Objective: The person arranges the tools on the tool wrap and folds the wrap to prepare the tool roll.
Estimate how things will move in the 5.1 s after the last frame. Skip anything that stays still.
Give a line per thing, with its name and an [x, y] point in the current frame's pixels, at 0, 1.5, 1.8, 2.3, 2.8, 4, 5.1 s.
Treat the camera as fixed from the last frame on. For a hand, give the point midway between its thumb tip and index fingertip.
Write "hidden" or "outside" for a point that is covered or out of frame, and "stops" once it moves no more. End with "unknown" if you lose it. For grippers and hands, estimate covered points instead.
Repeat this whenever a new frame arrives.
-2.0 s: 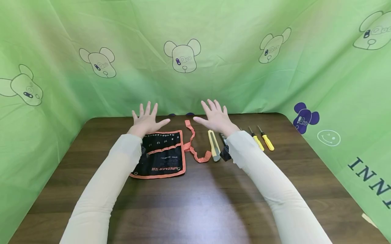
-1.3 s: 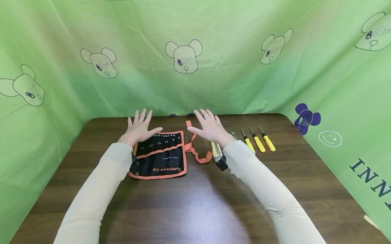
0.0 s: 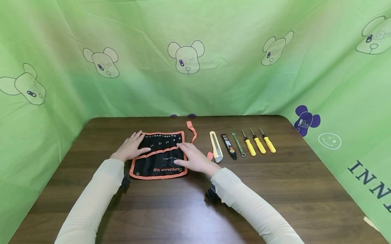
black and orange tool wrap: [160, 156] [158, 155] [159, 158] [161, 159] [161, 163] [168, 159] [167, 159]
left hand: [157, 141] [152, 152] [154, 152] [155, 154] [155, 158] [162, 164] [161, 164]
right hand: [186, 152] [190, 162] [192, 161] [195, 157] [195, 153] [195, 158] [200, 152]

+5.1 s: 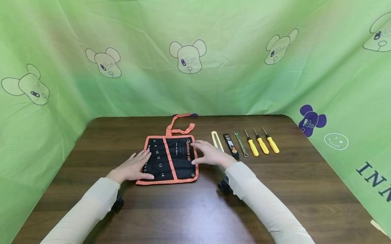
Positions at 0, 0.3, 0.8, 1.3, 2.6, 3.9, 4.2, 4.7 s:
yellow and grey utility knife: [218, 143] [218, 143] [218, 143] [218, 146] [213, 146] [197, 152] [195, 160] [197, 167]
right hand: [202, 152] [211, 147] [223, 144] [228, 146] [227, 151] [218, 150] [217, 153] [217, 158]

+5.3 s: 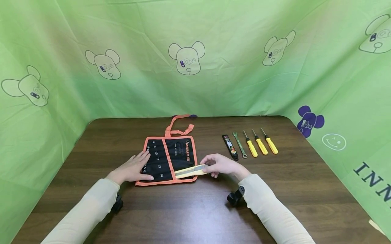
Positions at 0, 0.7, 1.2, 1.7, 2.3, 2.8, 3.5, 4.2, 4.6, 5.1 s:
yellow and grey utility knife: [191, 171] [185, 174] [183, 174] stops
right hand: [212, 168] [205, 172] [202, 173] [202, 174] [198, 174] [195, 174] [197, 167] [217, 142] [229, 139] [238, 141]

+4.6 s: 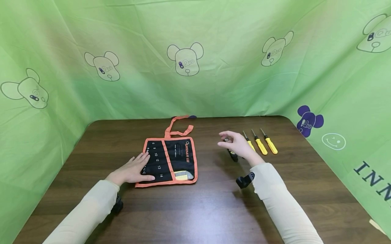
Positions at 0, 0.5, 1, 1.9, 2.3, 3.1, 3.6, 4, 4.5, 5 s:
black blade case: [230, 149] [230, 149] [229, 147] [228, 147] [225, 148] [222, 149] [219, 147] [214, 143] [206, 144] [199, 151]
right hand: [229, 139] [237, 141] [239, 146] [240, 151] [240, 154] [237, 155] [235, 152] [230, 147] [222, 147] [214, 152]

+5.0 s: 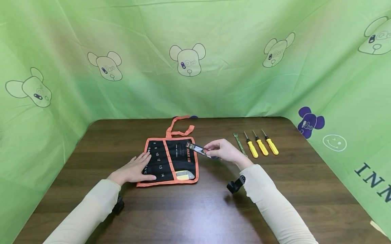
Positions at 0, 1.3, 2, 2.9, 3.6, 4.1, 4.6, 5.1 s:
black blade case: [200, 150] [186, 167] [186, 165] [182, 165] [176, 166] stops
right hand: [215, 152] [203, 167] [201, 164] [200, 165] [192, 165] [186, 165] [184, 164] [189, 149]

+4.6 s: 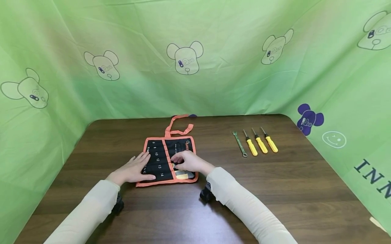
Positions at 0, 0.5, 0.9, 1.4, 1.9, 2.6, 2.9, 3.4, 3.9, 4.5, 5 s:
metal combination wrench: [239, 144] [239, 144] [239, 144] [239, 144] [239, 144] [239, 144] [239, 144] [239, 143] [234, 144] [232, 143] [227, 137]
right hand: [183, 164] [188, 148] [199, 136] [217, 126] [238, 125] [251, 136] [250, 142] [249, 147] [249, 151] [247, 151] [242, 144]

